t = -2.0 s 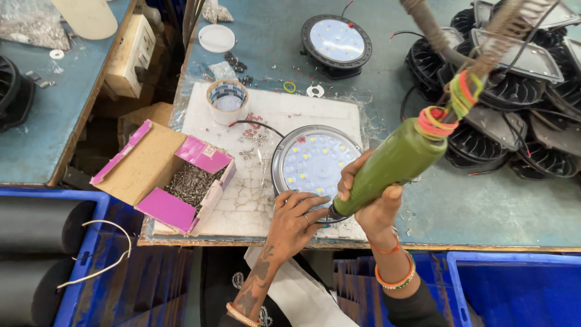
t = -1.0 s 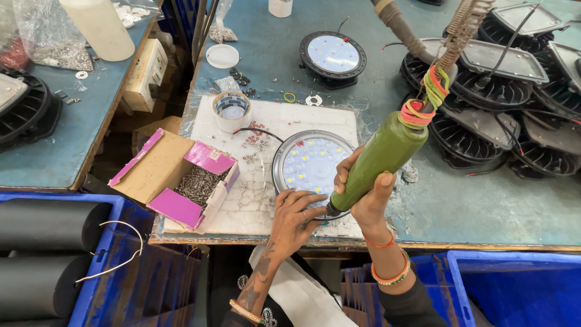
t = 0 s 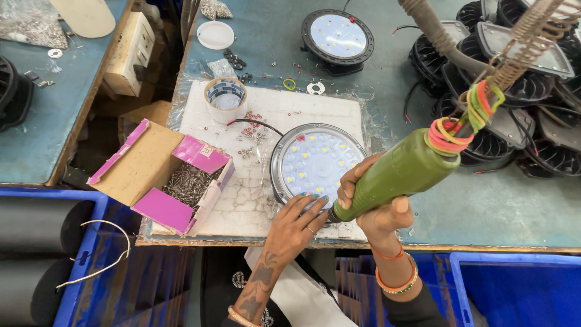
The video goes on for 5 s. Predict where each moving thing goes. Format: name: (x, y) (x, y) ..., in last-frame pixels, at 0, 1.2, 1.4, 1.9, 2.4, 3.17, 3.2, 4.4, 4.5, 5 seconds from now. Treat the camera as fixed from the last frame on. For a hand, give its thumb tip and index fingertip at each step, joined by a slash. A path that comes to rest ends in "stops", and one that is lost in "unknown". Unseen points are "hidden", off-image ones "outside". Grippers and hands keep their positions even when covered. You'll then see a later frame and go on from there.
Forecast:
green electric screwdriver: (397, 173) (397, 155) (429, 135) (485, 90) outside (451, 83) (457, 83) (535, 92) (544, 93) (556, 106)
round LED lamp with silver rim and cable: (319, 169) (322, 169) (327, 168) (327, 168) (325, 171) (325, 170) (326, 170) (317, 176) (317, 177) (314, 190)
left hand: (319, 223)/(323, 213) (325, 220)/(323, 198) (340, 232)/(330, 199) (336, 195)/(330, 156) (287, 151)/(284, 132) (291, 152)/(286, 132) (291, 152)/(286, 131) (287, 135)/(286, 135) (287, 142)/(287, 145) (262, 196)/(262, 179)
right hand: (404, 199)/(364, 173) (410, 180)/(359, 162) (436, 154)/(377, 144) (476, 136)/(406, 157) (438, 153)/(378, 154) (456, 171)/(390, 159) (461, 169)/(392, 159) (541, 147)/(443, 140) (541, 150)/(444, 140) (522, 154)/(433, 141)

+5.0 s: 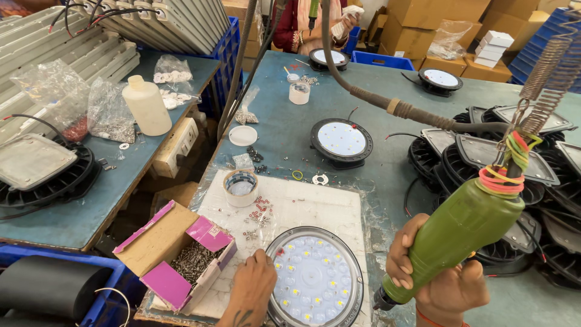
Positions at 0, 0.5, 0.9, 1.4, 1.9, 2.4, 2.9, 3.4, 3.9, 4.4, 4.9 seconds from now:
green electric screwdriver: (449, 238) (447, 246) (439, 233) (426, 219) (387, 229) (369, 234) (384, 167) (302, 97) stops
round LED lamp with silver rim and cable: (313, 278) (311, 278) (311, 277) (307, 258) (302, 259) stops
left hand: (260, 281)/(262, 263) (298, 244)/(297, 224) (335, 249)/(326, 231) (309, 223)/(290, 212) (325, 266)/(320, 236) (315, 325)/(308, 288) (308, 314)/(315, 299) (304, 319)/(302, 301) (284, 295)/(273, 271) (254, 237)/(260, 225) (266, 254)/(261, 230)
right hand: (484, 266)/(408, 242) (479, 271)/(406, 246) (467, 263)/(404, 240) (467, 257)/(404, 237) (443, 268)/(385, 247) (441, 279)/(379, 257) (374, 241)/(376, 206) (342, 307)/(330, 289) (344, 304)/(327, 290) (351, 227)/(341, 222) (338, 230)/(337, 227)

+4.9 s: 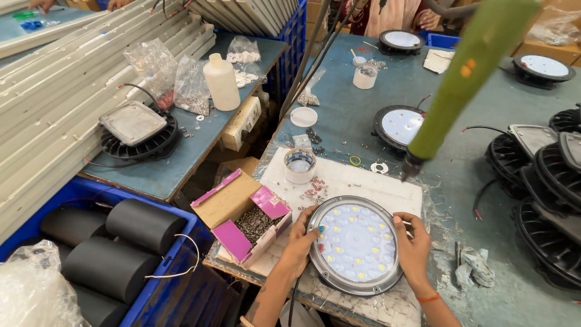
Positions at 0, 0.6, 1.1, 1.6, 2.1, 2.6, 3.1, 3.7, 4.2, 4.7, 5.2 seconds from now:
green electric screwdriver: (468, 73) (468, 73) (468, 73) (468, 73) (468, 73) (468, 73) (386, 47) (416, 59) (422, 157) (431, 162) (453, 157)
small metal screw: hidden hidden hidden hidden hidden hidden hidden hidden (332, 239) (324, 227) (319, 226)
left hand: (322, 230)/(319, 208) (319, 219)/(317, 209) (313, 221)/(314, 211) (356, 294)/(359, 273) (358, 296)/(358, 283) (348, 302)/(348, 278) (263, 226)/(270, 220) (267, 216)/(266, 213) (326, 244)/(327, 234) (318, 231)/(316, 223) (317, 231)/(314, 223)
right hand: (397, 217)/(396, 214) (384, 294)/(370, 263) (379, 288)/(368, 267) (382, 291)/(371, 267) (375, 294)/(374, 273) (399, 193)/(408, 176) (426, 9)/(448, 5) (424, 68)/(428, 57) (480, 175)/(438, 158) (482, 210)/(435, 197) (475, 213)/(445, 211)

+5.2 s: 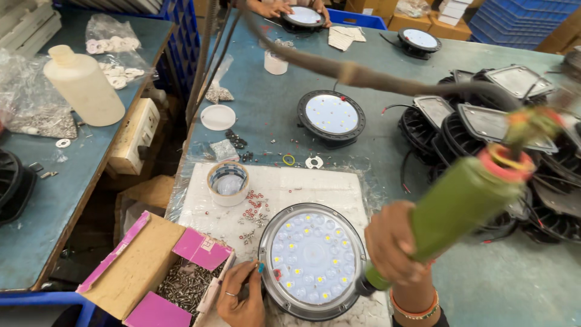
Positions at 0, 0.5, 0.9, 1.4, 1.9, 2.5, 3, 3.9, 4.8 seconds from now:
green electric screwdriver: (447, 218) (398, 207) (415, 212) (423, 243) (426, 226) (424, 233) (426, 236) (400, 251) (399, 248)
small metal screw: (260, 263) (277, 272) (294, 274) (317, 277) (333, 297) (333, 301) (337, 303) hidden hidden
left hand: (259, 269)/(253, 260) (275, 280)/(271, 273) (326, 293)/(319, 273) (308, 285)/(307, 273) (327, 300)/(312, 286) (329, 302)/(315, 287) (331, 307)/(323, 289) (338, 315)/(333, 291) (336, 308)/(323, 293)
right hand: (447, 249)/(414, 251) (427, 238)/(374, 205) (470, 223)/(399, 232) (483, 272)/(400, 263) (464, 273)/(387, 247) (460, 276)/(384, 252) (458, 284)/(385, 256) (435, 299)/(374, 260) (434, 297)/(373, 257)

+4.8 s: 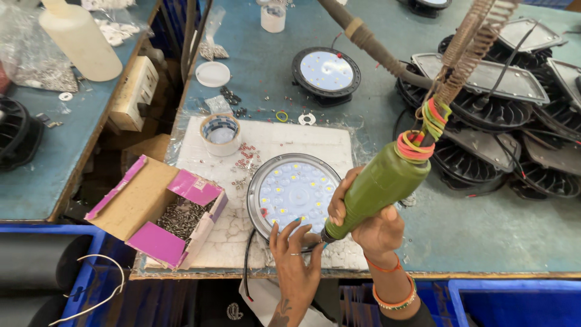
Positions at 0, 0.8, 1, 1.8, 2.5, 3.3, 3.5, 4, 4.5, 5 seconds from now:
green electric screwdriver: (378, 188) (372, 187) (371, 186) (374, 192) (376, 200) (436, 163) (440, 164) (421, 166) (412, 170) (407, 163)
left hand: (320, 242)/(308, 227) (311, 243)/(312, 223) (311, 244)/(313, 223) (321, 252)/(316, 224) (321, 244)/(315, 218) (292, 170)/(287, 152) (295, 168)/(291, 150) (270, 184)/(256, 168) (255, 247)/(251, 224) (299, 256)/(305, 245)
right hand: (394, 211)/(349, 187) (386, 207)/(343, 186) (381, 210)/(340, 186) (382, 219)/(345, 191) (381, 222)/(348, 196) (456, 186)/(402, 166) (461, 187)/(405, 162) (439, 192)/(386, 171) (424, 195)/(379, 177) (417, 188)/(372, 175)

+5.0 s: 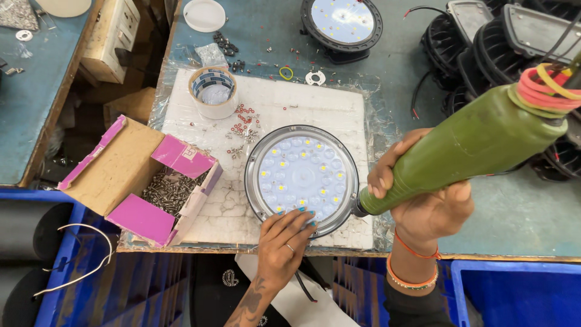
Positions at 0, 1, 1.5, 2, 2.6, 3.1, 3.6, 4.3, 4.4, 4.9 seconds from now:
green electric screwdriver: (458, 147) (452, 159) (456, 164) (468, 166) (435, 171) (436, 168) (427, 167) (393, 178) (391, 179) (381, 174)
round LED lamp with silver rim and cable: (301, 181) (303, 195) (303, 195) (303, 195) (303, 195) (303, 195) (303, 195) (300, 187) stops
small metal screw: hidden hidden hidden (296, 230) (320, 233) (321, 233) (322, 235) hidden hidden hidden
left hand: (305, 235)/(312, 225) (169, 179)/(176, 174) (175, 181)/(175, 176) (288, 236)/(296, 221) (317, 238)/(315, 226) (318, 239)/(316, 223) (319, 237)/(316, 210) (317, 247)/(306, 212) (318, 247)/(305, 212) (319, 246)/(294, 216)
right hand: (472, 183)/(404, 157) (473, 197)/(407, 161) (479, 201)/(407, 164) (505, 210)/(398, 174) (460, 216)/(371, 179) (465, 211)/(372, 177) (447, 210)/(370, 174) (403, 217)/(351, 178) (401, 219)/(347, 182) (389, 215)/(340, 178)

